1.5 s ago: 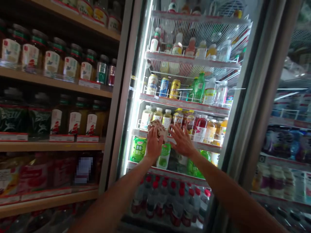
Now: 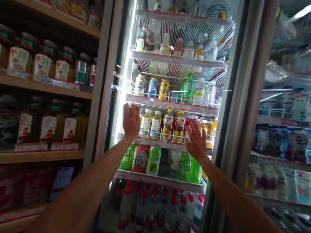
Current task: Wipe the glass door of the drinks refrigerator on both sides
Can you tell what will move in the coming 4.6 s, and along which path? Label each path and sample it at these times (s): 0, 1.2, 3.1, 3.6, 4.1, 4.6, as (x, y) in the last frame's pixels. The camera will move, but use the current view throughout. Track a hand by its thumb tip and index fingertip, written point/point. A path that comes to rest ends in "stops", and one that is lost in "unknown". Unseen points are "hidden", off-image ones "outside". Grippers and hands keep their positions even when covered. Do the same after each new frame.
small patterned cleaning cloth: (132, 111) (157, 133) (154, 118) (154, 112) (147, 117) (152, 137)
left hand: (144, 117)/(144, 107) (154, 140)/(160, 135) (154, 125)/(159, 118) (158, 119)/(160, 110) (151, 125)/(154, 115) (149, 142)/(156, 136)

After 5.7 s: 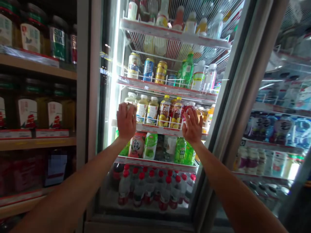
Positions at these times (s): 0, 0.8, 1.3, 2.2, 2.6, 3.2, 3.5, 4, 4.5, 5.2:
small patterned cleaning cloth: (128, 109) (153, 107) (173, 106) (169, 137) (165, 128) (158, 115) (162, 127) (160, 111) (167, 126) (182, 129)
left hand: (137, 118)/(138, 108) (155, 116)/(158, 107) (171, 114)/(177, 107) (166, 142)/(173, 140) (160, 143)/(168, 142) (156, 127)/(163, 121) (160, 135)/(168, 130) (161, 124)/(163, 115) (165, 133)/(173, 124) (151, 139)/(150, 122)
right hand: (184, 123)/(184, 112) (184, 123)/(184, 112) (184, 123)/(186, 111) (185, 123)/(186, 111) (185, 123)/(186, 111) (185, 124)/(186, 111) (185, 124)/(186, 113) (185, 125)/(187, 113) (185, 124)/(187, 112) (178, 134)/(178, 127)

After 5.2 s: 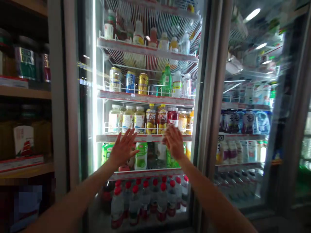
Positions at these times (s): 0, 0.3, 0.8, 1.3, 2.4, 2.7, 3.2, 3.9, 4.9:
small patterned cleaning cloth: (168, 135) (154, 138) (158, 143) (152, 146) (188, 155) (158, 158) (160, 154) (171, 147) (170, 136)
left hand: (139, 149)/(137, 133) (140, 149)/(137, 134) (138, 158)/(135, 142) (137, 159)/(135, 142) (136, 164)/(135, 146) (135, 166)/(135, 148) (135, 168)/(135, 150) (134, 169)/(135, 151) (131, 166)/(135, 151)
right hand: (165, 140)/(164, 133) (151, 145)/(151, 135) (156, 151)/(155, 141) (152, 156)/(148, 146) (179, 161)/(181, 150) (159, 168)/(154, 159) (159, 163)/(154, 154) (169, 153)/(167, 143) (168, 142)/(164, 133)

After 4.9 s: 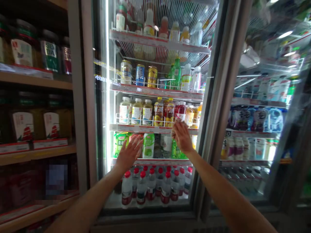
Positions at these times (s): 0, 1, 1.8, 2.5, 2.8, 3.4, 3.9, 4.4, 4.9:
small patterned cleaning cloth: (177, 127) (191, 110) (154, 120) (126, 148) (115, 138) (115, 152) (165, 119) (198, 107) (187, 105)
left hand: (140, 153)/(143, 140) (140, 139)/(138, 123) (121, 146)/(122, 130) (106, 155)/(108, 139) (96, 161)/(97, 142) (106, 157)/(107, 137) (135, 141)/(136, 121) (143, 125)/(140, 104) (144, 125)/(140, 105)
right hand: (175, 134)/(172, 125) (187, 114)/(188, 105) (151, 129)/(147, 121) (125, 155)/(118, 151) (115, 147)/(107, 141) (117, 156)/(108, 154) (161, 131)/(156, 123) (191, 110)/(193, 99) unknown

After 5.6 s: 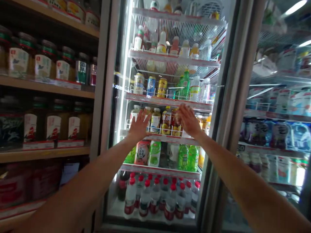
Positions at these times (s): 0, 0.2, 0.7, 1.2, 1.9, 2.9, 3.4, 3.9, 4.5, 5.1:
small patterned cleaning cloth: (181, 113) (180, 120) (174, 135) (173, 135) (171, 149) (183, 142) (179, 133) (174, 137) (187, 165) (203, 151)
right hand: (180, 120)/(175, 111) (180, 126)/(176, 117) (176, 138)/(170, 130) (174, 142)/(168, 134) (173, 149)/(167, 142) (181, 150)/(176, 142) (176, 143)/(172, 134) (173, 146)/(170, 138) (187, 167)/(183, 158) (197, 160)/(198, 151)

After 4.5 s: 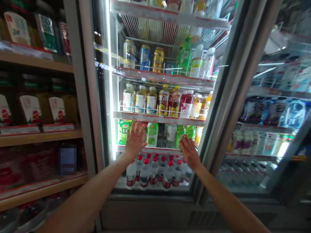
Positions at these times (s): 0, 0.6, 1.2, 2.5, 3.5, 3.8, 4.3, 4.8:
small patterned cleaning cloth: (184, 143) (200, 129) (161, 146) (132, 132) (133, 131) (154, 121) (166, 131) (178, 126)
left hand: (146, 141)/(144, 124) (146, 145)/(146, 130) (140, 150)/(143, 135) (113, 145)/(115, 130) (114, 138)/(116, 122) (130, 136)/(132, 119) (148, 133)/(151, 116) (149, 133)/(152, 116)
right hand: (184, 145)/(180, 136) (194, 138)/(196, 129) (162, 147)/(156, 141) (131, 140)/(124, 133) (133, 136)/(126, 129) (154, 131)/(148, 123) (168, 135)/(162, 127) (179, 128)/(174, 121)

